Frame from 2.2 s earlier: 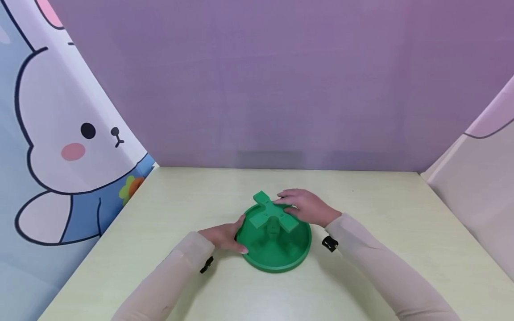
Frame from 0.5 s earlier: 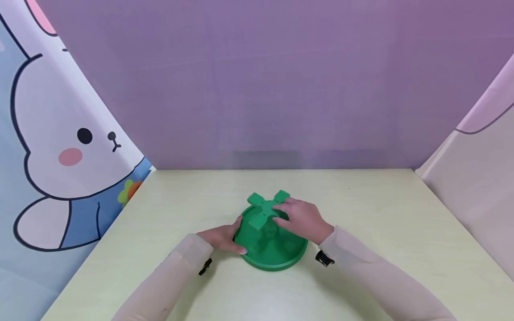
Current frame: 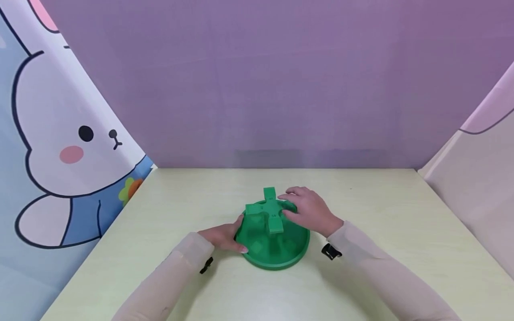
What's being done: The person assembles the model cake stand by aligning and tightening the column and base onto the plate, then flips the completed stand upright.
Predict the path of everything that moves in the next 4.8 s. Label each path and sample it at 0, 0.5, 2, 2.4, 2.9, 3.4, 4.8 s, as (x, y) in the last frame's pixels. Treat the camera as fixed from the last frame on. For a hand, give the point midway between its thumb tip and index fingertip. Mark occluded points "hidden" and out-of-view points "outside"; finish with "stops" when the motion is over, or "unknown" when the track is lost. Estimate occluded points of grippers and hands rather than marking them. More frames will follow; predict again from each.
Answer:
green round cake stand plate: (273, 237) hidden (279, 231) (277, 231) (275, 235) (274, 236) (282, 222)
green cross-shaped base with column: (272, 207) (274, 205) (276, 203) (276, 203) (274, 206) (273, 206) (280, 184)
right hand: (280, 206) (283, 206) (305, 195) (306, 212) (303, 224) (303, 226) (316, 210)

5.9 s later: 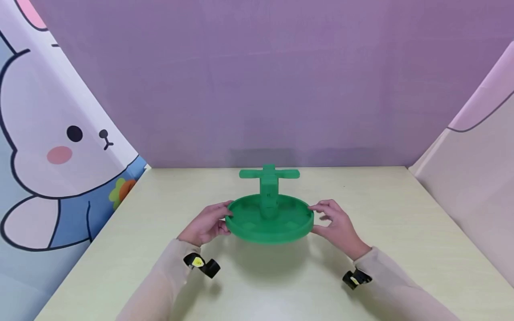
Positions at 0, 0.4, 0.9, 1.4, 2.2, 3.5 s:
green round cake stand plate: hidden (267, 216) (269, 209) (278, 206) (278, 212) (274, 217)

